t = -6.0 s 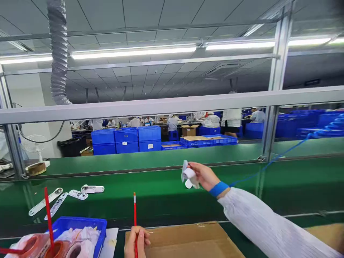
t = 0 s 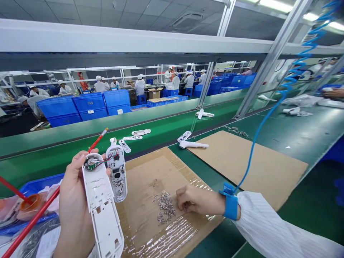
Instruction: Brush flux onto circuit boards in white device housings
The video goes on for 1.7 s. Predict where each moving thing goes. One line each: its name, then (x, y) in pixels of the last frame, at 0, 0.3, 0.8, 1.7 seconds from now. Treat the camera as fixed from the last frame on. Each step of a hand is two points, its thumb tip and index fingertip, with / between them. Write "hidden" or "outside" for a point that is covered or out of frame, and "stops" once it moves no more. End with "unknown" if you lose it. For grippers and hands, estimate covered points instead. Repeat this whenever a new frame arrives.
red-handled flux brush: (57, 192) (57, 197) (59, 201) (65, 198)
white device housing with circuit board: (103, 199) (108, 200) (108, 194) (112, 187)
small metal spring contact: hidden (165, 192) (116, 239) (124, 227)
left hand: (90, 156)/(90, 153) (94, 154)/(94, 153) (94, 155)/(94, 156) (97, 153)/(95, 156)
right hand: (191, 206)/(184, 217) (166, 190)/(166, 200) (128, 236)/(122, 240) (132, 221)/(132, 232)

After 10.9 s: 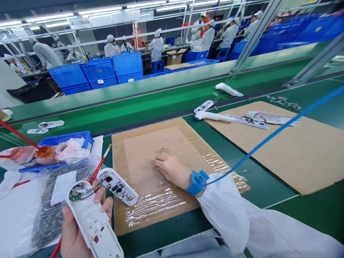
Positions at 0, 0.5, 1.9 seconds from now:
red-handled flux brush: (89, 185) (81, 209) (61, 246)
white device housing with circuit board: (97, 219) (98, 226) (100, 220)
left hand: (63, 201)/(85, 181) (66, 205)/(85, 183) (76, 193)/(83, 183)
right hand: (156, 166)/(157, 170) (154, 169)/(155, 171) (132, 246)/outside

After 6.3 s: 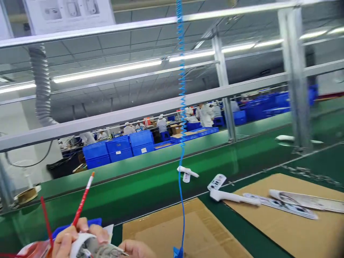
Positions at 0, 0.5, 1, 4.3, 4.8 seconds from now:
red-handled flux brush: hidden hidden (113, 214) hidden (85, 211)
white device housing with circuit board: hidden hidden (137, 224) (162, 194) (151, 211)

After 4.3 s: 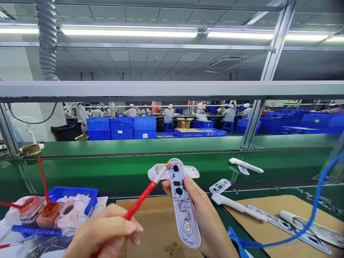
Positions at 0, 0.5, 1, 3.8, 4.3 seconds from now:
red-handled flux brush: hidden (85, 195) (108, 210) (98, 178) (97, 176)
white device housing with circuit board: (180, 195) (167, 215) (122, 248) (59, 223) (58, 220)
right hand: (183, 173)/(169, 177) (168, 186)/(152, 204) (151, 254)/(112, 247) outside outside

